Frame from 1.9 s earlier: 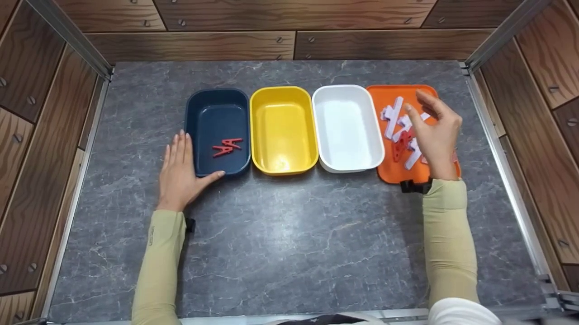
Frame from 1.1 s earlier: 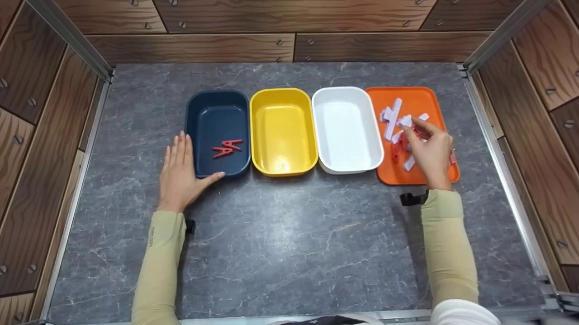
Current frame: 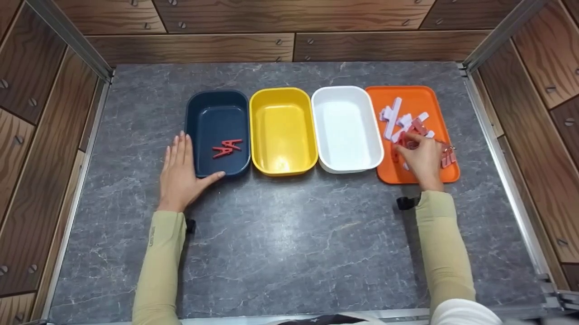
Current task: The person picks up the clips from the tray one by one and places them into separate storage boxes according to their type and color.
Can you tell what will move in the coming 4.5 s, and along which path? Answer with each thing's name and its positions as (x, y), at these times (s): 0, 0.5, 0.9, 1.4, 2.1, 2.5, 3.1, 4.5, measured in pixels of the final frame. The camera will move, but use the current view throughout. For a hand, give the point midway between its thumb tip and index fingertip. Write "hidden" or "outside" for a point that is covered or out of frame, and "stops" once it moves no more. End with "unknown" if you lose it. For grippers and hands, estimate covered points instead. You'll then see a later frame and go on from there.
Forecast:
red clothespin: (402, 142) (400, 142) (399, 142) (399, 142) (398, 140) (401, 134) (402, 127) (394, 123)
right hand: (405, 145) (401, 147) (402, 145) (403, 146) (405, 146) (408, 141) (409, 134) (401, 129)

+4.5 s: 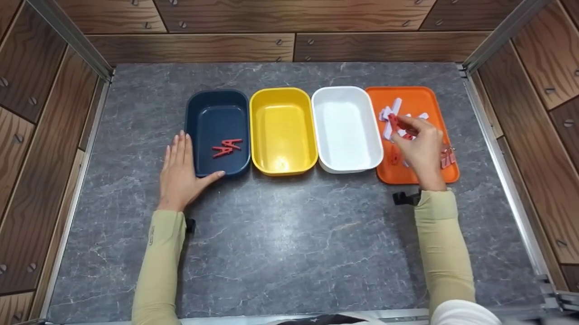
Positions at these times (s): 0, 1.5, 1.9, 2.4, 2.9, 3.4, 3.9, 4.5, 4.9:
red clothespin: (394, 123) (362, 119) (348, 115) (332, 108) (318, 99) (289, 105) (259, 118) (236, 121) (221, 128)
right hand: (401, 129) (371, 126) (357, 122) (343, 114) (328, 107) (301, 112) (272, 125) (249, 129) (234, 135)

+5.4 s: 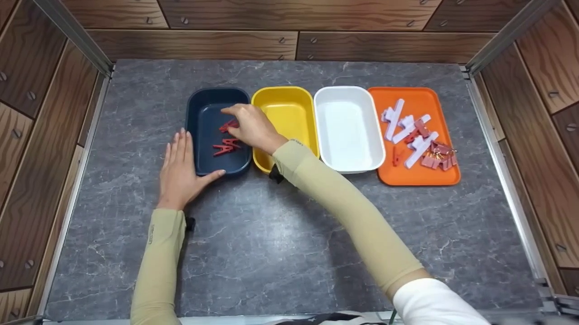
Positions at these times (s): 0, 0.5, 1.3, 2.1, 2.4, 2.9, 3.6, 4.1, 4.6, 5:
right hand: (235, 126) (235, 126) (253, 117) (280, 108) (292, 105) (314, 101) (344, 98) (363, 99) (375, 102) (388, 104)

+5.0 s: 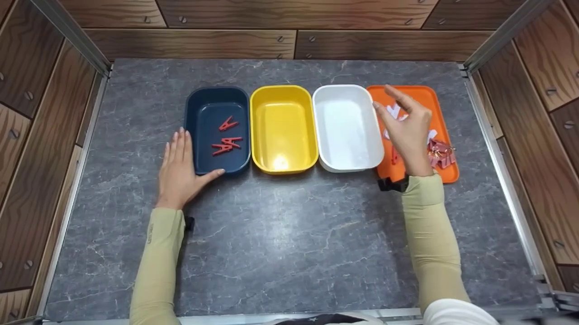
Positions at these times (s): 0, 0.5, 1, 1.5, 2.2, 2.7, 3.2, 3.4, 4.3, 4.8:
right hand: (386, 102) (409, 106) (412, 118) (408, 129) (407, 140) (407, 146) (404, 150) (404, 150) (399, 153) (398, 153)

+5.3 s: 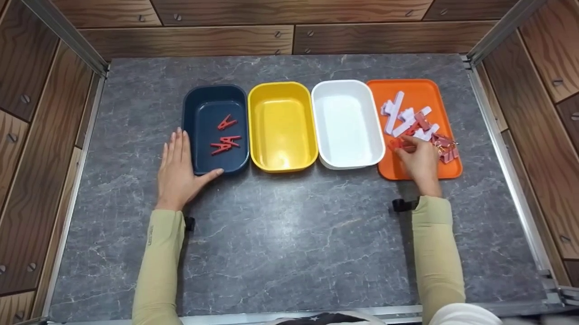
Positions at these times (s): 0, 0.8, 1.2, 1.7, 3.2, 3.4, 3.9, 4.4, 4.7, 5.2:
red clothespin: (397, 144) (404, 133) (411, 126) (408, 117) (358, 106) (347, 105) (315, 108) (278, 116) (260, 114) (229, 114)
right hand: (403, 147) (411, 134) (417, 128) (414, 120) (365, 111) (354, 109) (321, 112) (287, 122) (269, 119) (242, 121)

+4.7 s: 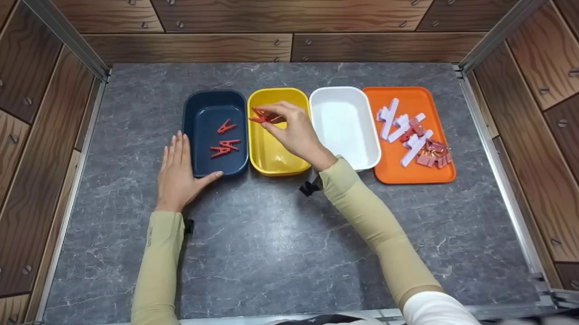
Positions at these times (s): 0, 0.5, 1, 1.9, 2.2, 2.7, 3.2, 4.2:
red clothespin: (260, 117) (230, 118) (215, 126) (211, 139) stops
right hand: (268, 123) (242, 125) (227, 131) (224, 126) (227, 119) (251, 103) (320, 83) (408, 109)

